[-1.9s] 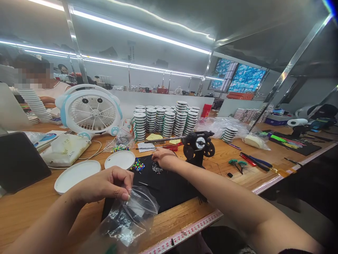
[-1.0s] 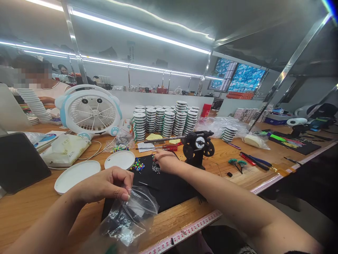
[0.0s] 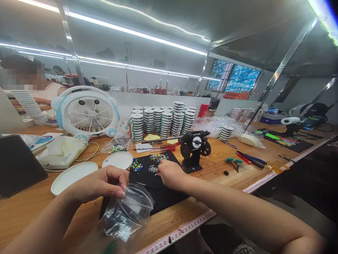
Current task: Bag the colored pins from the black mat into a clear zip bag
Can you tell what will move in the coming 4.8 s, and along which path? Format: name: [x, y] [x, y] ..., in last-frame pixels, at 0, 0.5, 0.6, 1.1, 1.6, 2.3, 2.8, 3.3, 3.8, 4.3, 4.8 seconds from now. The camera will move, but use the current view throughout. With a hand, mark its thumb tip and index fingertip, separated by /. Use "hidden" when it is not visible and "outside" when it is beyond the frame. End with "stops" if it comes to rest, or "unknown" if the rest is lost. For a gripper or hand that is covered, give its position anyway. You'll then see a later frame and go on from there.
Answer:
clear zip bag: [124, 219] [123, 218] [123, 216] [124, 212] [127, 204] [130, 204] [130, 204] [130, 205] [128, 207] [128, 208] [125, 209]
left hand: [124, 196]/[122, 194] [122, 195]/[120, 193] [119, 194]/[118, 192] [120, 190]/[119, 189] [127, 178]/[123, 182] [140, 179]/[135, 185] [140, 182]/[136, 185] [138, 182]/[133, 186] [137, 182]/[131, 187] [137, 183]/[132, 186] [133, 182]/[128, 186]
right hand: [160, 173]/[161, 175] [156, 173]/[156, 175] [163, 168]/[161, 169] [164, 169]/[164, 170] [157, 171]/[152, 168] [157, 168]/[154, 166] [144, 176]/[141, 178] [172, 163]/[169, 165] [164, 169]/[163, 165] [162, 168]/[159, 166] [163, 168]/[161, 168]

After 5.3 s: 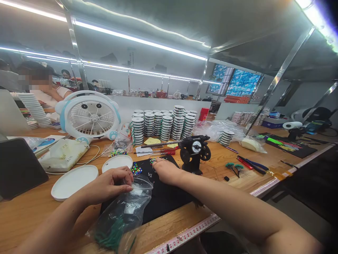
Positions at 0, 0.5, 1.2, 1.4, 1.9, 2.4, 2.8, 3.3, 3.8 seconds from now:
right hand: [159, 173]/[155, 171] [159, 170]/[154, 169] [151, 169]/[146, 169] [160, 170]/[159, 168] [161, 171]/[157, 170] [145, 172]/[145, 174] [155, 172]/[153, 171] [152, 175]/[146, 170] [152, 174]/[149, 175]

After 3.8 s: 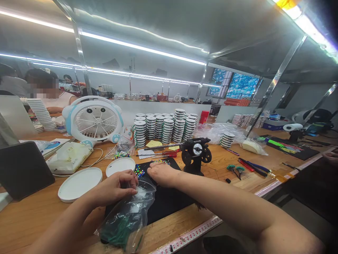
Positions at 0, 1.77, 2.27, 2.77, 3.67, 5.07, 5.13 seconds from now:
clear zip bag: [128, 215] hidden hidden [114, 252] outside outside outside
bunch of green pins: [236, 169] [236, 169] [239, 169] [233, 169] [129, 183] hidden hidden
bunch of black pins: [200, 205] [200, 205] [200, 205] [200, 205] hidden [192, 193] [191, 192]
right hand: [155, 176]/[152, 176] [242, 207]/[236, 209] [234, 169]/[246, 165] [236, 172]/[234, 164] [137, 207]/[137, 174] [194, 196]/[192, 191] [194, 194]/[193, 191]

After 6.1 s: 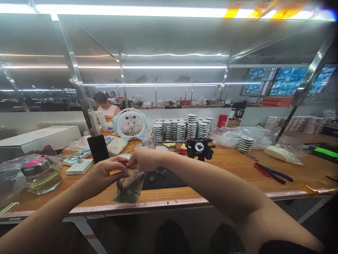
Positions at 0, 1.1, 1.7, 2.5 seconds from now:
right hand: [136, 169]/[133, 171] [210, 173]/[206, 172] [142, 161]/[142, 165] [141, 172]/[141, 175]

